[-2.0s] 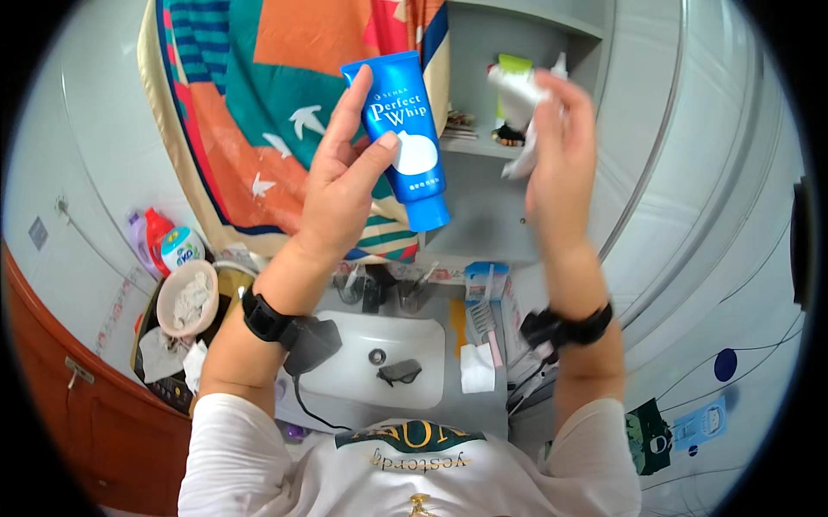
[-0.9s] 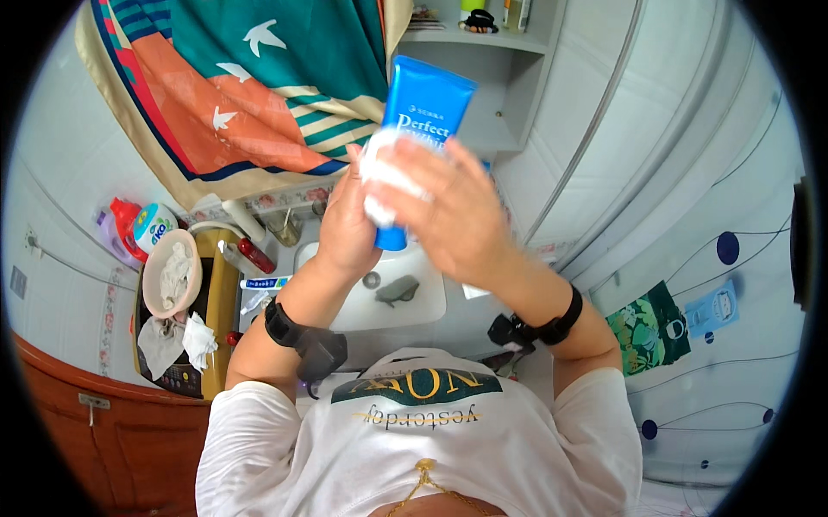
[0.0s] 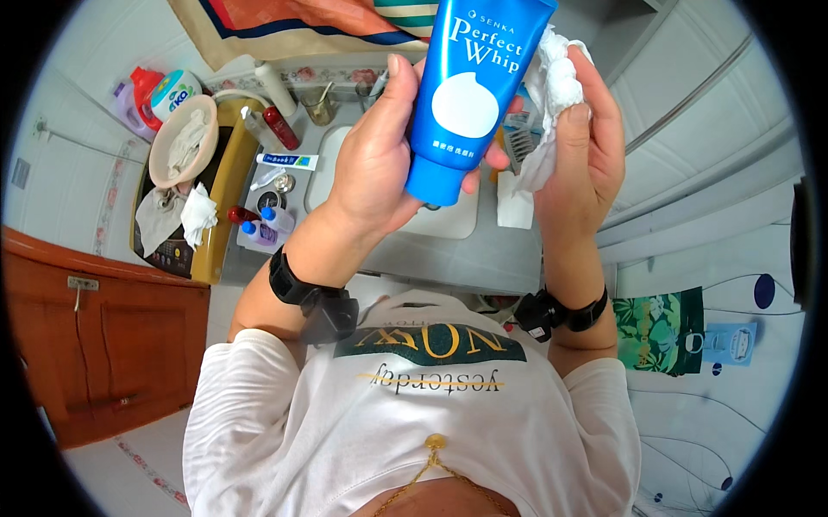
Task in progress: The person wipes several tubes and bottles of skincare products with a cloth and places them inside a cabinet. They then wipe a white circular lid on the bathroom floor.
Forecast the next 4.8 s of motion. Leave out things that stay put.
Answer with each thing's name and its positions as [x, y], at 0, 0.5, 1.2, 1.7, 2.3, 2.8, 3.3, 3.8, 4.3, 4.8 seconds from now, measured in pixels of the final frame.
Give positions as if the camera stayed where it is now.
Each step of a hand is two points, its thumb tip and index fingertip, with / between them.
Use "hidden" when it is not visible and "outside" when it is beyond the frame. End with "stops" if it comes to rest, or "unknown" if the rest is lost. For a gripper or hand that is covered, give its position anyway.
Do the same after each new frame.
blue Perfect Whip tube: [471, 85] [470, 104] [444, 125] [437, 137] [391, 155] [340, 166] [321, 113] [353, 85] [371, 94] [392, 105]
white wiping cloth: [554, 97] [548, 108] [523, 121] [514, 128] [466, 134] [419, 142] [360, 124] [322, 115] [360, 174] [457, 127]
left hand: [388, 53]/[489, 64] [378, 68]/[492, 77] [342, 102]/[467, 102] [322, 111]/[454, 107] [272, 138]/[406, 104] [230, 165]/[353, 102] [233, 132]/[317, 75] [254, 110]/[342, 74] [275, 89]/[380, 65] [353, 86]/[410, 78]
right hand: [576, 107]/[571, 55] [576, 130]/[565, 68] [535, 153]/[544, 79] [526, 163]/[540, 88] unknown

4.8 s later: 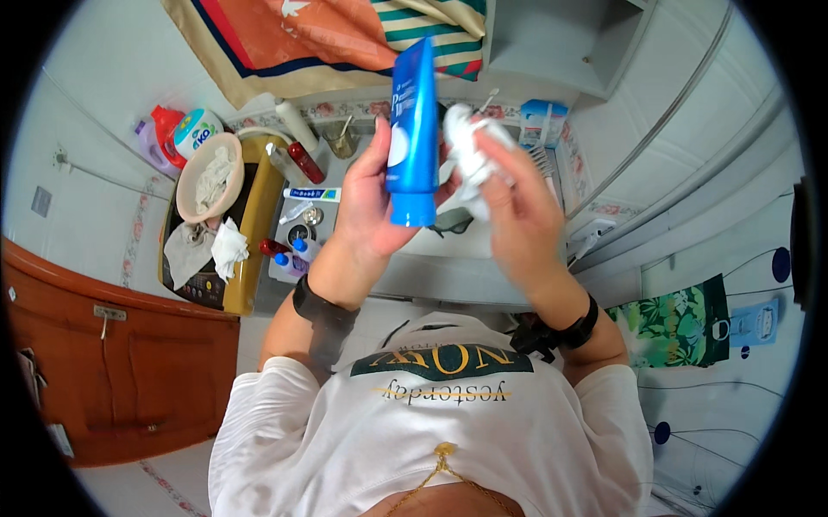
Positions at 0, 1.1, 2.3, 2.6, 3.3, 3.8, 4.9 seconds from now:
blue Perfect Whip tube: [413, 134] [449, 157] [452, 162] [457, 165] [434, 164] [402, 173] [456, 146]
white wiping cloth: [474, 149] [426, 199] [481, 202] [483, 208] [477, 175] [435, 166] [450, 185]
left hand: [377, 119]/[426, 108] [396, 150]/[446, 152] [427, 146]/[421, 122] [432, 144]/[421, 120] [443, 140]/[451, 112] [374, 133]/[441, 116] [406, 111]/[479, 114]
right hand: [483, 180]/[475, 145] [446, 239]/[416, 217] [489, 173]/[475, 145] [488, 186]/[472, 161] [471, 199]/[469, 161] [456, 202]/[438, 170] [470, 221]/[458, 189]

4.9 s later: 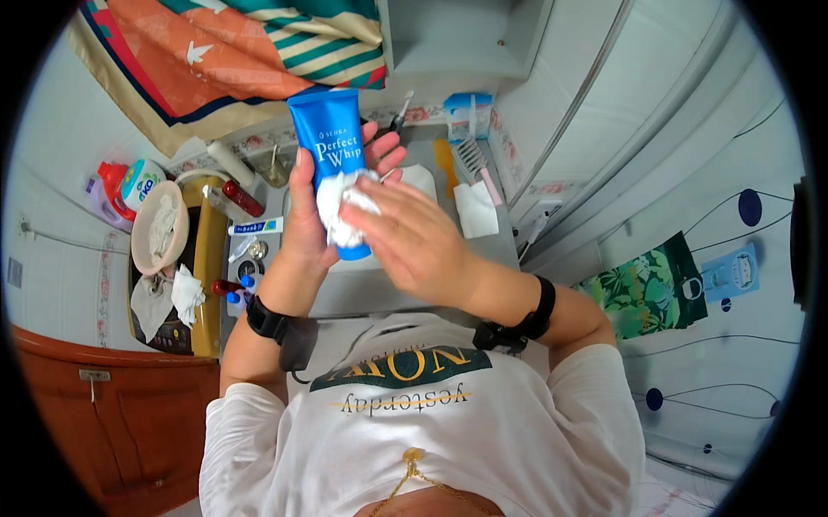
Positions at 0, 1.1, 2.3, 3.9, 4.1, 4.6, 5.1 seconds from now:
blue Perfect Whip tube: [336, 168] [395, 62] [425, 15] [426, 28] stops
white wiping cloth: [345, 207] [501, 23] outside [342, 123] [347, 111] [405, 131] [438, 154]
lime green tube: outside outside outside [376, 141] [370, 177] [384, 191] [396, 217]
left hand: [292, 143]/[374, 125] [384, 52]/[399, 56] [443, 38]/[399, 15] [327, 156]/[370, 150] [329, 172]/[375, 176] [334, 184]/[390, 197] [339, 201]/[390, 224]
right hand: [375, 237]/[351, 210] outside outside [346, 195]/[317, 162] [365, 154]/[335, 124] [412, 153]/[397, 94] [413, 163]/[411, 147]

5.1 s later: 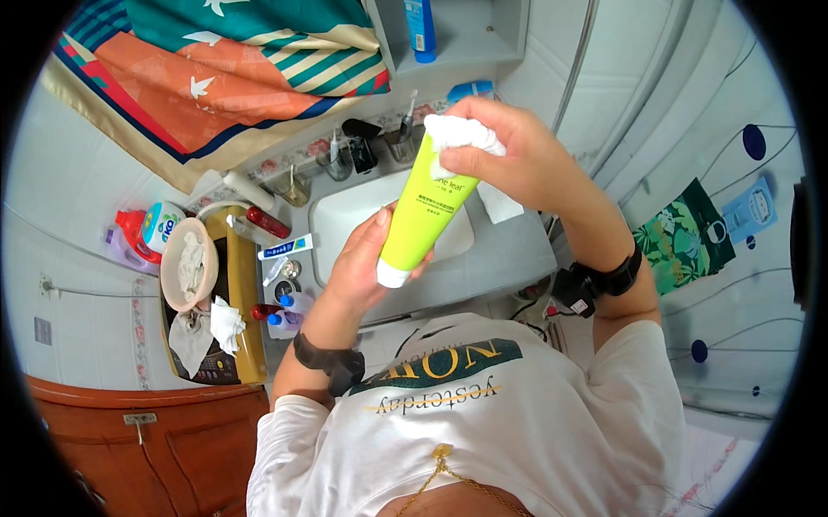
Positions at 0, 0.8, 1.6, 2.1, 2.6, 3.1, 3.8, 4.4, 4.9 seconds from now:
white wiping cloth: [461, 138] [381, 222] [477, 113] [393, 120] [385, 136] [390, 155] [431, 137] [387, 200] [408, 184]
lime green tube: [428, 207] [414, 176] [394, 186] [404, 203] [394, 196] [398, 202] [416, 207] [391, 211] [396, 176]
left hand: [373, 200]/[423, 215] [322, 200]/[404, 177] [348, 194]/[404, 182] [358, 193]/[415, 180] [317, 198]/[384, 162] [353, 194]/[403, 181] [365, 192]/[425, 191] [347, 181]/[395, 177] [331, 178]/[387, 159]
right hand: [440, 150]/[433, 137] [395, 221]/[386, 197] [491, 90]/[454, 72] [399, 138]/[385, 97] [396, 156]/[371, 133] [399, 173]/[380, 137] [438, 141]/[425, 113] [402, 220]/[373, 192] [404, 227]/[368, 202]

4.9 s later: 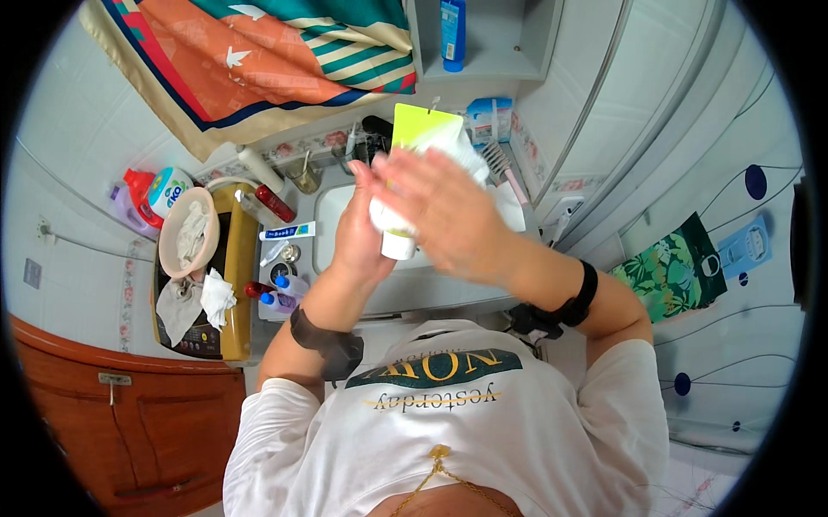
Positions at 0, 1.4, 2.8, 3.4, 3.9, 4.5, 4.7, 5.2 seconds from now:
white wiping cloth: [427, 174] [425, 190] [385, 235] [468, 124] [366, 217] [402, 189] [409, 175] [439, 174]
lime green tube: [414, 168] [375, 143] [382, 153] [406, 201] [391, 158] [401, 187] [409, 192] [364, 154]
left hand: [353, 160]/[408, 151] [349, 146]/[382, 129] [336, 142]/[393, 126] [361, 154]/[442, 156] [338, 155]/[399, 153] [392, 171]/[362, 124] [405, 173]/[383, 130] [334, 130]/[362, 121]
right hand: [417, 214]/[387, 184] [405, 208]/[414, 162] [408, 240]/[377, 216] [474, 95]/[464, 90] [381, 227]/[362, 197] [409, 168]/[402, 140] [417, 154]/[406, 130] [433, 164]/[421, 148]

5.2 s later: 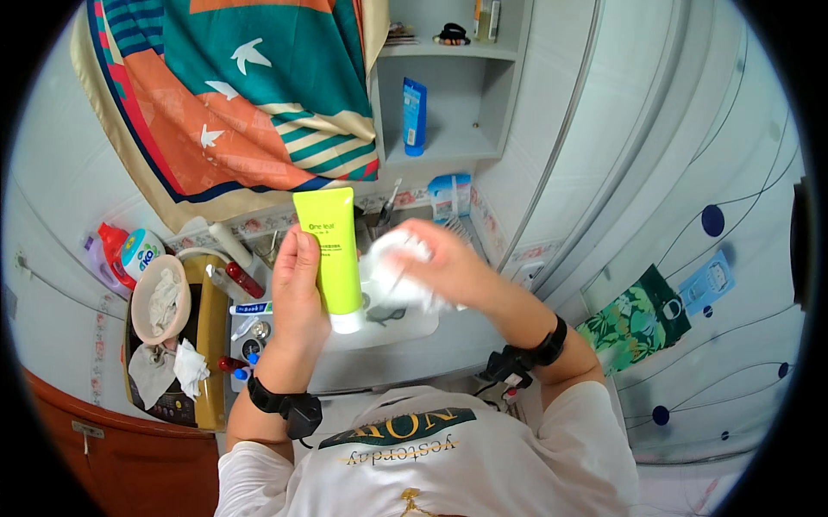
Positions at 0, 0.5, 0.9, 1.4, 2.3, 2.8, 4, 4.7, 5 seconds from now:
white wiping cloth: [402, 269] [389, 270] [434, 187] [436, 87] [463, 39] [516, 24] [553, 46] [485, 144] [447, 27]
lime green tube: [333, 256] [357, 191] [310, 134] [355, 12] outside outside outside [402, 98] [370, 118]
bead bracelet and black hair ties: [452, 35] [452, 35] [452, 35] [452, 35] [452, 35] [452, 35] [456, 40] [369, 139] [341, 157]
left hand: [305, 234]/[330, 222] [320, 174]/[339, 161] [269, 108]/[300, 97] outside [340, 60]/[365, 66] [449, 77]/[446, 31] [461, 24]/[459, 22] [409, 100]/[409, 103] [371, 120]/[379, 128]
right hand: [396, 261]/[385, 244] [371, 252]/[363, 224] [405, 152]/[387, 155] [365, 69]/[366, 68] [416, 12]/[433, 9] outside/[468, 0] [498, 8]/[510, 14] [422, 115]/[429, 117] outside/[445, 1]

